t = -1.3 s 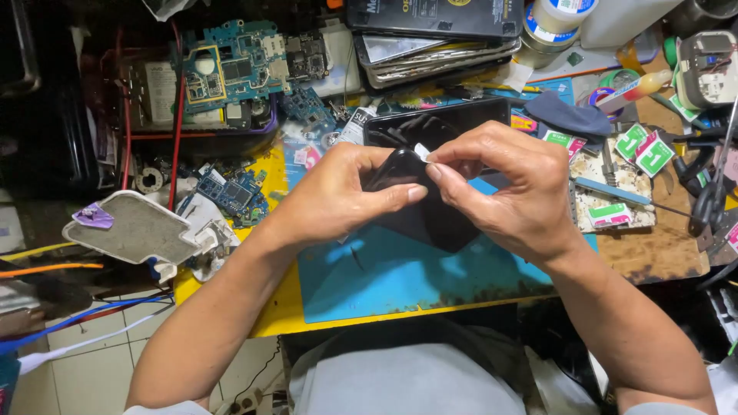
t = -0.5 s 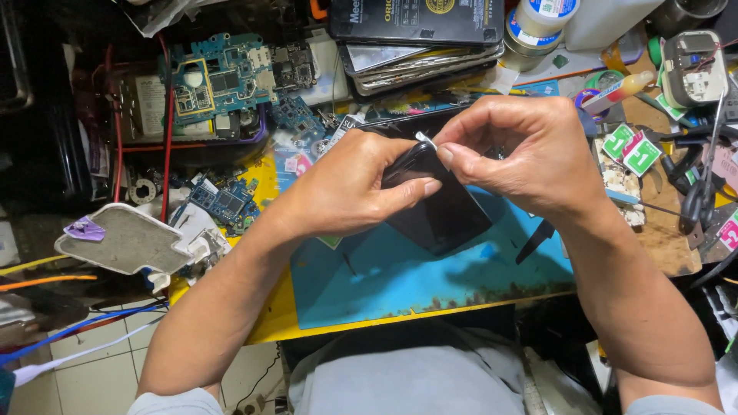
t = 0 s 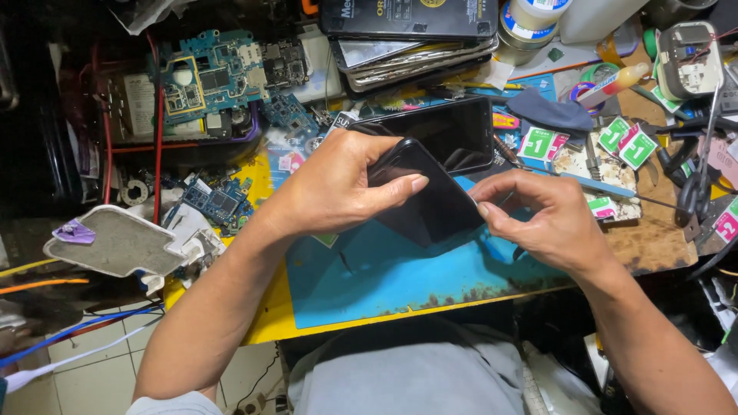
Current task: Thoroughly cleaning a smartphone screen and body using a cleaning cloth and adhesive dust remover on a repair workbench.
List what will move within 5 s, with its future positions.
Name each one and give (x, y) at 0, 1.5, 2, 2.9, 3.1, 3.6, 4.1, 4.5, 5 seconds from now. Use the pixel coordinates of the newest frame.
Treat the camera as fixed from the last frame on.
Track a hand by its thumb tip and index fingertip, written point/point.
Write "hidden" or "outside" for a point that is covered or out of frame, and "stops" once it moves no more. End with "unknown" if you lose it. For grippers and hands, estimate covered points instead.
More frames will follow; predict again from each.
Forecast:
black smartphone: (422, 194) (399, 226) stops
small folded white wipe: (476, 205) (466, 162) (427, 170) (419, 173) (427, 183) (436, 175) (436, 182) (437, 178) (444, 176)
left hand: (423, 179)/(398, 191) (429, 194)/(399, 201) (424, 195)/(396, 200) (422, 197)/(397, 198) (429, 197)/(396, 199) (430, 199)/(396, 201) (431, 197)/(393, 201) (429, 196)/(394, 200) (425, 192)/(394, 198)
right hand: (478, 208)/(474, 199) (481, 169)/(480, 163) (437, 176)/(437, 175) (439, 181)/(428, 175) (442, 193)/(436, 186) (448, 185)/(443, 181) (452, 188)/(447, 184) (449, 192)/(444, 182) (458, 187)/(453, 182)

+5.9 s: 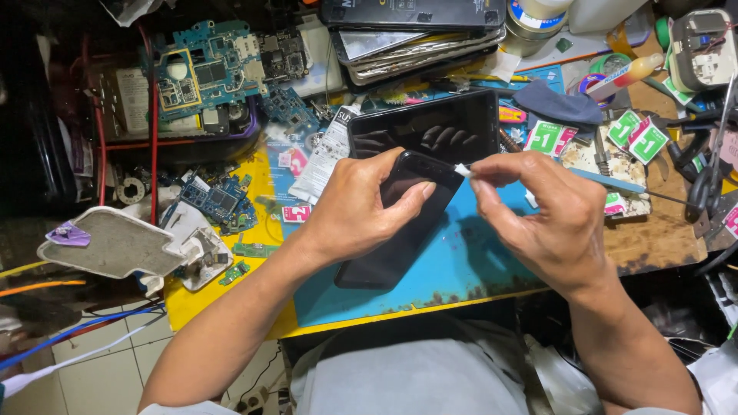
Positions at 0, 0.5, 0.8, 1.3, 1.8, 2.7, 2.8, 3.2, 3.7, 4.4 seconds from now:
black smartphone: (399, 221) (399, 224) (396, 224) (396, 223) (397, 221) (396, 219) (395, 218) (393, 220) (390, 222) (375, 219)
small folded white wipe: (462, 171) (453, 167) (447, 168) (443, 168) (451, 172) (436, 157) (422, 157) (412, 159) (401, 155) (402, 152)
left hand: (427, 185)/(389, 195) (427, 189)/(391, 198) (426, 187)/(385, 195) (425, 185)/(383, 195) (424, 184)/(385, 195) (422, 182)/(388, 190) (421, 184)/(391, 192) (409, 189)/(392, 190) (399, 164)/(435, 120) (353, 131)/(442, 115)
right hand: (481, 176)/(478, 172) (450, 172)/(460, 169) (448, 168)/(455, 169) (466, 182)/(446, 173) (472, 183)/(455, 175) (454, 165)/(450, 160) (436, 170)/(425, 161) (432, 174)/(414, 165) (434, 160)/(407, 153) (425, 143)/(407, 154)

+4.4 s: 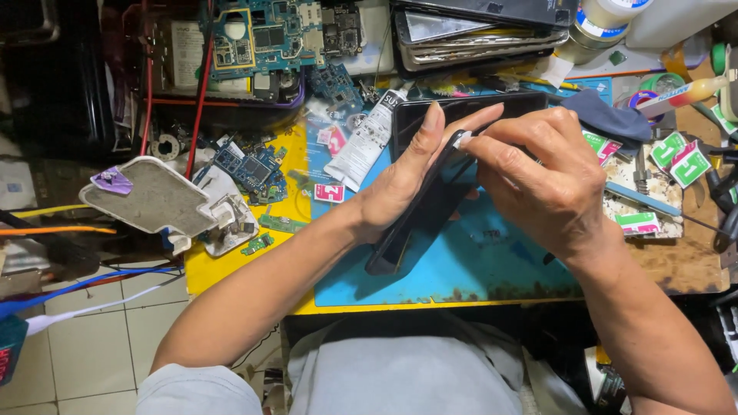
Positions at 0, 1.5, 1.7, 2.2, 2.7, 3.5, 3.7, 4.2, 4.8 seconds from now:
black smartphone: (424, 204) (426, 202) (425, 203) (401, 183) (395, 180) (395, 180) (397, 179) (387, 156) (383, 143)
small folded white wipe: (462, 139) (383, 256) (441, 190) (427, 187) (408, 201) (399, 269) (406, 249) hidden hidden
left hand: (429, 108)/(504, 108) (426, 109)/(502, 116) (438, 115)/(496, 115) (393, 102)/(436, 76) (381, 97)/(419, 72) (372, 100)/(413, 75) (377, 97)/(418, 73) (328, 80)/(383, 51) (306, 93)/(366, 49)
right hand: (487, 133)/(468, 142) (415, 267)/(390, 256) (469, 202)/(457, 191) (454, 187)/(443, 183) (415, 206)/(422, 191) (399, 274)/(412, 268) (416, 257)/(422, 250) (440, 248)/(433, 236) (404, 248)/(432, 159)

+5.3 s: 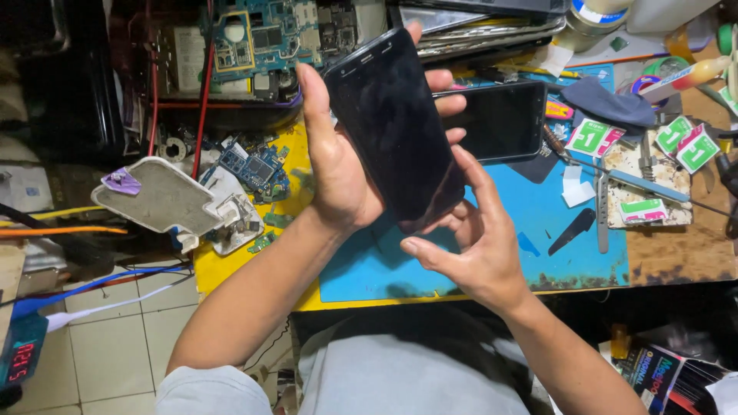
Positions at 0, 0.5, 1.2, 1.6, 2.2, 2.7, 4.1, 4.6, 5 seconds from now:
black smartphone: (395, 131) (405, 143) (429, 169) (429, 170) (426, 170) (419, 165) (399, 145) stops
left hand: (296, 75)/(413, 32) (319, 67)/(448, 46) (379, 81)/(486, 93) (377, 84)/(487, 99) (354, 81)/(489, 104) (354, 76)/(477, 95) (322, 68)/(445, 67) (319, 65)/(443, 64) (323, 69)/(448, 70)
right hand: (406, 246)/(454, 150) (418, 261)/(465, 172) (638, 189)/(665, 159) (649, 187)/(675, 168) (468, 223)/(438, 213) (500, 221)/(478, 192) (509, 228)/(510, 197) (503, 229)/(508, 198) (498, 232)/(506, 199)

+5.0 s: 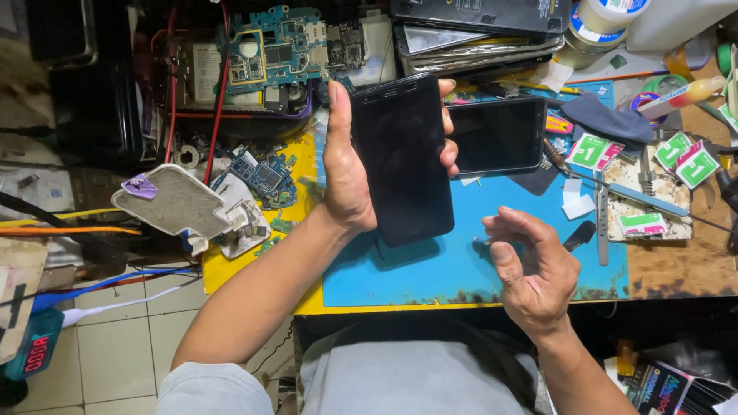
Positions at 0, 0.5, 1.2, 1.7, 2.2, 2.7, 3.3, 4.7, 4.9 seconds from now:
black smartphone: (402, 160) (409, 167) (435, 159) (464, 173) (482, 210) (472, 222) (458, 224) (441, 241) (420, 242)
white square wipe: (579, 207) (579, 207) (579, 207) (579, 207) (577, 204) (597, 217) (536, 244) (460, 210) (414, 255)
left hand: (332, 85)/(449, 87) (338, 87)/(457, 95) (461, 160)/(425, 61) (486, 210)/(479, 91) (485, 256)/(517, 156) (480, 263)/(512, 170) (482, 263)/(510, 174) (406, 278)/(397, 201) (405, 282)/(392, 198)
right hand: (497, 242)/(506, 211) (444, 224)/(430, 209) (426, 252)/(457, 202) (707, 213)/(715, 195) (589, 211)/(596, 193) (592, 224)/(618, 201) (549, 243)/(555, 242) (455, 208)/(490, 183) (407, 256)/(434, 218)

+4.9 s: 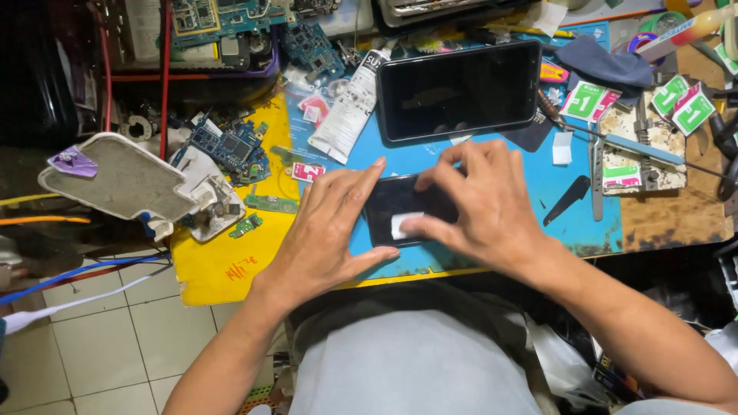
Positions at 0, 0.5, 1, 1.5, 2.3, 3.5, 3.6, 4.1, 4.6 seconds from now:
black smartphone: (413, 211) (424, 206) (432, 207) (464, 196) (470, 193) (467, 195) (469, 195) (468, 196) (473, 192)
white square wipe: (406, 226) (365, 209) (500, 178) (491, 163) (511, 139) (530, 172) (522, 178) (511, 149) (406, 203)
left hand: (398, 255)/(380, 164) (398, 253)/(370, 158) (404, 256)/(385, 166) (439, 266)/(407, 182) (438, 264)/(409, 175) stops
right hand: (400, 228)/(426, 184) (360, 207)/(389, 176) (502, 180)/(523, 167) (473, 225)/(492, 170) (481, 211)/(518, 138) (501, 248)/(538, 172) (487, 258)/(528, 178) (479, 230)/(516, 151) (400, 299)/(409, 205)

